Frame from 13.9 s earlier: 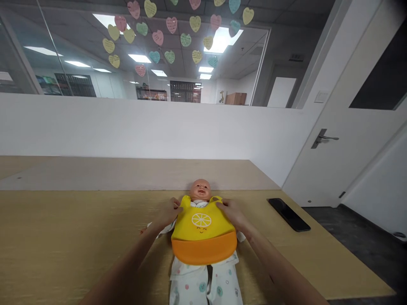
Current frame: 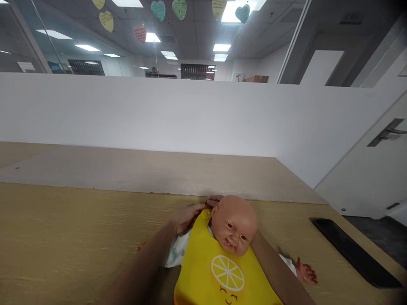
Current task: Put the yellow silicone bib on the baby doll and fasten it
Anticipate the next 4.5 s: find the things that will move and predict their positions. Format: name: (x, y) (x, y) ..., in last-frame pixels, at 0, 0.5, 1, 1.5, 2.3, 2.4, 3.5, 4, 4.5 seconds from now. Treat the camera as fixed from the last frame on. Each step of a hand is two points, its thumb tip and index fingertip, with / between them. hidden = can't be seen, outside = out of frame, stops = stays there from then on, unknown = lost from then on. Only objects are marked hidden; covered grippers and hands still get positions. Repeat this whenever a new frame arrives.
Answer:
baby doll in white pajamas: hidden hidden (222, 257) (220, 258) (222, 261) (222, 261) (218, 269) outside hidden
yellow silicone bib with orange pocket: hidden hidden (224, 277) (224, 277) (224, 277) (224, 277) (218, 279) outside hidden

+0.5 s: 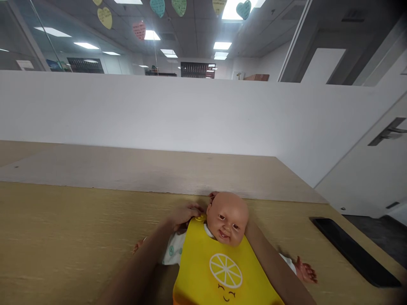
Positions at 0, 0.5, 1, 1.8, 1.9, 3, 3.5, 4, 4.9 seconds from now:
baby doll in white pajamas: hidden (222, 257) (220, 257) (221, 260) (221, 260) (218, 268) outside hidden hidden
yellow silicone bib with orange pocket: hidden (224, 276) (224, 276) (224, 276) (224, 276) (218, 278) outside hidden hidden

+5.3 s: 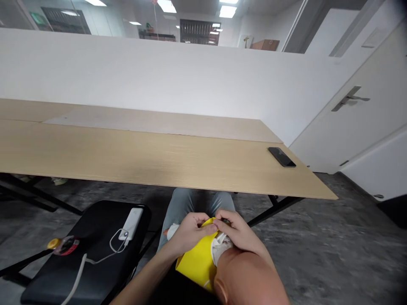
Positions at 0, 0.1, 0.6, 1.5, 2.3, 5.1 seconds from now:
baby doll in white pajamas: (224, 264) (224, 264) (222, 263) (224, 262) (223, 262) (216, 146)
yellow silicone bib with orange pocket: (197, 261) (198, 261) (198, 260) (197, 259) (196, 265) (212, 163)
left hand: (220, 227)/(211, 233) (221, 228)/(213, 233) (217, 225)/(214, 233) (209, 226)/(214, 231) (205, 248)/(197, 237) unknown
right hand: (214, 219)/(220, 229) (215, 219)/(220, 229) (216, 219)/(221, 228) (219, 215)/(226, 225) (227, 210)/(233, 212) (219, 126)/(219, 128)

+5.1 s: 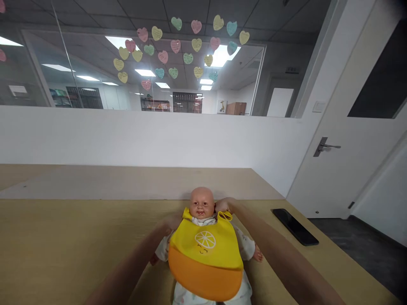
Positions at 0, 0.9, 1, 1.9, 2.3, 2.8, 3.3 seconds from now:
yellow silicone bib with orange pocket: (205, 253) (202, 237) (202, 237) (205, 230) (209, 236) stops
right hand: (208, 195)/(209, 195) (213, 199)/(217, 204) (220, 196)/(220, 200) (228, 217)/(229, 205) (235, 214)/(232, 214) (216, 207)/(213, 199) (220, 196)/(216, 187)

